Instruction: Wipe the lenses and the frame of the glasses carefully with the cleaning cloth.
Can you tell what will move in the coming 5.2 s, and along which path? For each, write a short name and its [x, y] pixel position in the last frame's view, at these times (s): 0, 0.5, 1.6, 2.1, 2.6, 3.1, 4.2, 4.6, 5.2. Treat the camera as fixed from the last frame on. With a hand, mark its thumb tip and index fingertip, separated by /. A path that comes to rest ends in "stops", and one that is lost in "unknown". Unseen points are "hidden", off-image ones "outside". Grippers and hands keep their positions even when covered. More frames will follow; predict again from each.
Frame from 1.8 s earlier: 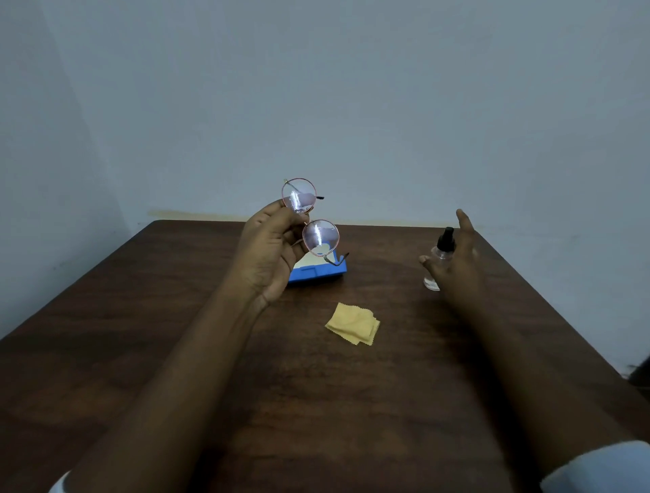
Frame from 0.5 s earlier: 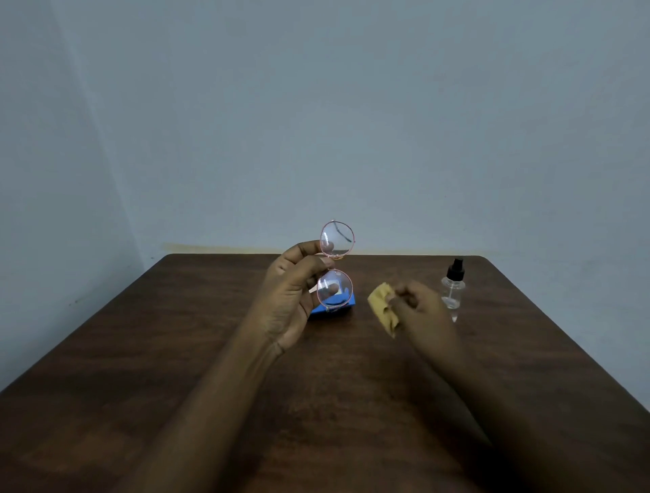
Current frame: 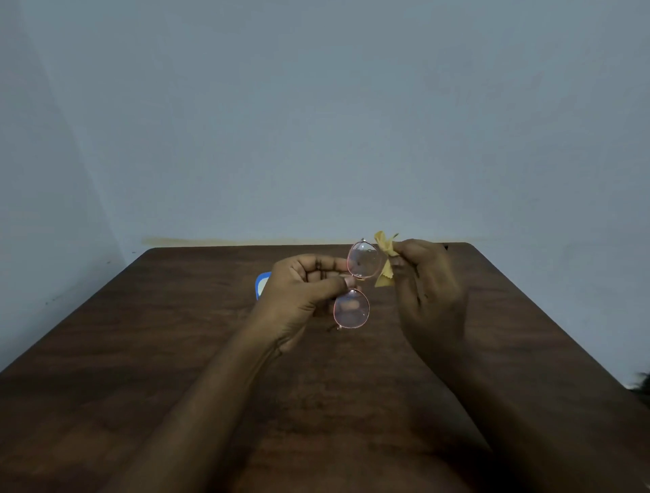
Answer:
round pink wire-frame glasses: [357, 285] [348, 279] [353, 284] [353, 286] [364, 293] [364, 302] [357, 305] [355, 304] [342, 284]
yellow cleaning cloth: [386, 257] [362, 260] [366, 265] [360, 261] [371, 270] [365, 279] [345, 275] [346, 272] [345, 277]
left hand: [352, 284]/[351, 271] [346, 276]/[344, 265] [355, 283]/[352, 269] [350, 284]/[358, 254] [356, 283]/[354, 265] [323, 257]/[336, 248] [327, 267]/[335, 262] [327, 266]/[336, 262] [309, 250]/[316, 246]
right hand: [403, 257]/[397, 245] [374, 272]/[359, 263] [376, 268]/[365, 254] [377, 270]/[368, 254] [371, 271]/[376, 254] [366, 273]/[365, 261] [358, 286]/[345, 281] [358, 286]/[349, 277] [361, 290]/[352, 286]

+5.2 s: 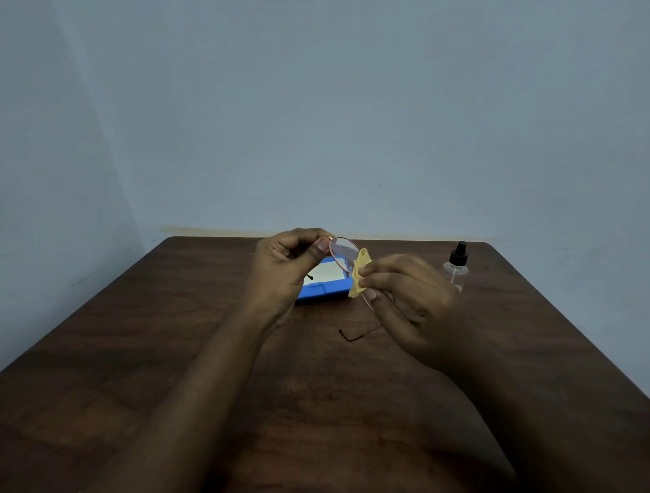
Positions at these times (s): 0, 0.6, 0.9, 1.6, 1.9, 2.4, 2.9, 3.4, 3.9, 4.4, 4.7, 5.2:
round pink wire-frame glasses: [356, 278] [339, 264] [355, 252] [353, 242] [340, 241] [346, 247] stops
yellow cleaning cloth: [361, 271] [360, 259] [377, 247] [378, 242] [365, 256] [369, 272] [358, 279] [357, 276] [353, 272] [360, 275] [352, 271] [364, 265]
left hand: [325, 243]/[332, 239] [316, 230]/[317, 228] [318, 233]/[321, 210] [349, 246]/[318, 212] [337, 240]/[297, 211] [348, 248]/[317, 217] [348, 251]/[311, 220] stops
right hand: [376, 285]/[367, 281] [354, 301]/[355, 275] [378, 276]/[373, 263] [371, 277]/[370, 257] [372, 283]/[361, 267] [392, 271]/[384, 263] [366, 285]/[354, 274] [371, 283]/[356, 269] [364, 291]/[352, 278] [373, 277]/[357, 260] [367, 278]/[352, 265] [378, 280]/[364, 267]

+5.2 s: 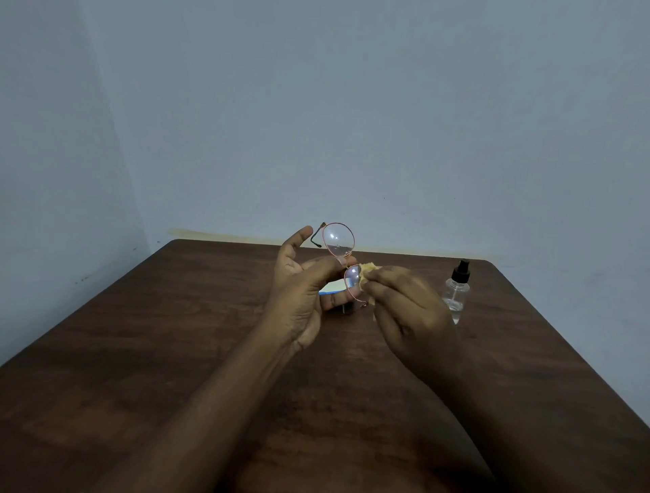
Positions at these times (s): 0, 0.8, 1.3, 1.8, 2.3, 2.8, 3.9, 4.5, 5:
round pink wire-frame glasses: [348, 262] [345, 261] [350, 263] [352, 265] [355, 269] [350, 259] [340, 254] stops
yellow cleaning cloth: [369, 278] [366, 273] [368, 290] [383, 312] [384, 322] [398, 324] [383, 364] [373, 344] [376, 358]
left hand: [352, 263]/[318, 229] [350, 260]/[316, 229] [352, 262]/[319, 231] [354, 265]/[322, 233] [355, 269]/[325, 232] [346, 262]/[318, 227] [336, 259]/[308, 227] stops
right hand: [382, 293]/[369, 279] [384, 293]/[361, 273] [372, 303]/[345, 288] [390, 282]/[373, 267] [384, 282]/[376, 268] [392, 284]/[390, 270] [392, 325]/[382, 326] [373, 318]/[367, 316] [374, 330]/[378, 334]

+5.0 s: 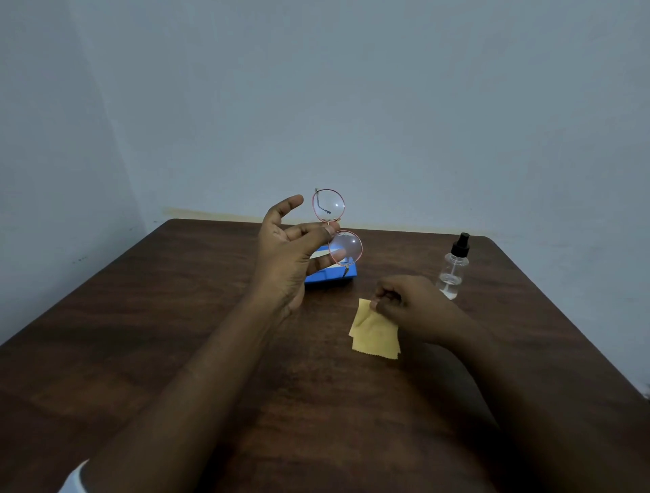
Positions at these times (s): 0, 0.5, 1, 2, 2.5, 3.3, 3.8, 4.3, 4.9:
round pink wire-frame glasses: [337, 227] [337, 229] [338, 230] [360, 248] [365, 253] [367, 259] [395, 232] [391, 233] [388, 260]
yellow cleaning cloth: [375, 330] [375, 344] [382, 282] [369, 273] [367, 282] [375, 281] [391, 257] [387, 261] [364, 228]
left hand: [334, 232]/[304, 201] [335, 234]/[305, 203] [336, 234]/[308, 203] [358, 251]/[335, 218] [362, 255]/[338, 223] [369, 260]/[350, 234] [357, 234]/[362, 257] [358, 250]/[363, 247] [344, 239]/[351, 233]
right hand: [373, 303]/[377, 307] [373, 327]/[367, 322] [385, 278]/[386, 273] [375, 262]/[380, 248] [361, 282]/[372, 254] [369, 268]/[371, 256] [394, 251]/[399, 237] [392, 249]/[396, 246] [367, 218]/[364, 212]

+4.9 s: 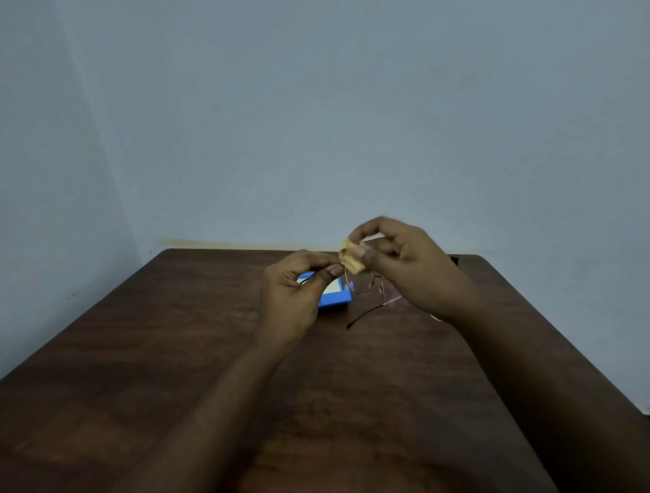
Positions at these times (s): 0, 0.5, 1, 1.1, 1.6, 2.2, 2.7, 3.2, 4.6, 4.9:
round pink wire-frame glasses: [379, 287] [371, 308] [357, 273] [356, 275] [350, 274] [343, 270] [338, 269] stops
yellow cleaning cloth: [352, 257] [366, 284] [370, 255] [368, 257] [390, 244] [350, 245] [345, 246] [350, 248] [346, 240] [339, 240]
left hand: [335, 267]/[341, 262] [340, 268]/[346, 260] [361, 280]/[358, 289] [362, 282]/[356, 280] [355, 278]/[352, 275] [350, 270]/[352, 277] [342, 269]/[343, 273] [340, 268]/[338, 266] [343, 267]/[339, 269] [342, 274]/[344, 269]
right hand: [356, 247]/[353, 241] [362, 284]/[356, 264] [369, 256]/[372, 247] [368, 257]/[368, 250] [390, 236]/[392, 231] [360, 237]/[339, 237] [361, 238]/[340, 239] [352, 252]/[344, 245] [359, 252]/[350, 236] [352, 255]/[341, 239]

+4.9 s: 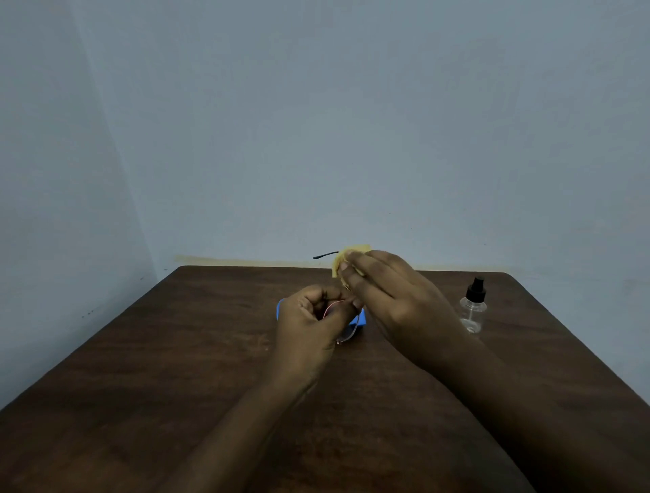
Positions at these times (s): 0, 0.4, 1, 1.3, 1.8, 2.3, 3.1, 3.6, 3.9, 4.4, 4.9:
round pink wire-frame glasses: [345, 295] [337, 283] [348, 295] [351, 295] [352, 297] [347, 291] [349, 294] [348, 291] [344, 289] [346, 291] [349, 294]
yellow cleaning cloth: [349, 262] [382, 255] [347, 270] [353, 272] [354, 267] [370, 268] [347, 269] [354, 262] [348, 259] [348, 264] [349, 267]
left hand: [354, 299]/[356, 294] [348, 283]/[346, 286] [356, 295]/[357, 300] [356, 296]/[356, 297] [357, 297]/[359, 303] [358, 288]/[354, 295] [356, 292]/[357, 287] [353, 288]/[355, 290] [351, 287]/[349, 289] [352, 291]/[352, 290] [353, 295]/[353, 297]
right hand: [364, 279]/[352, 261] [394, 250]/[387, 243] [373, 262]/[358, 253] [372, 264]/[368, 248] [378, 261]/[367, 246] [382, 261]/[381, 242] [381, 237]/[366, 234] [395, 242]/[376, 241] [407, 231]/[373, 239] [369, 273]/[370, 240] [364, 278]/[367, 239]

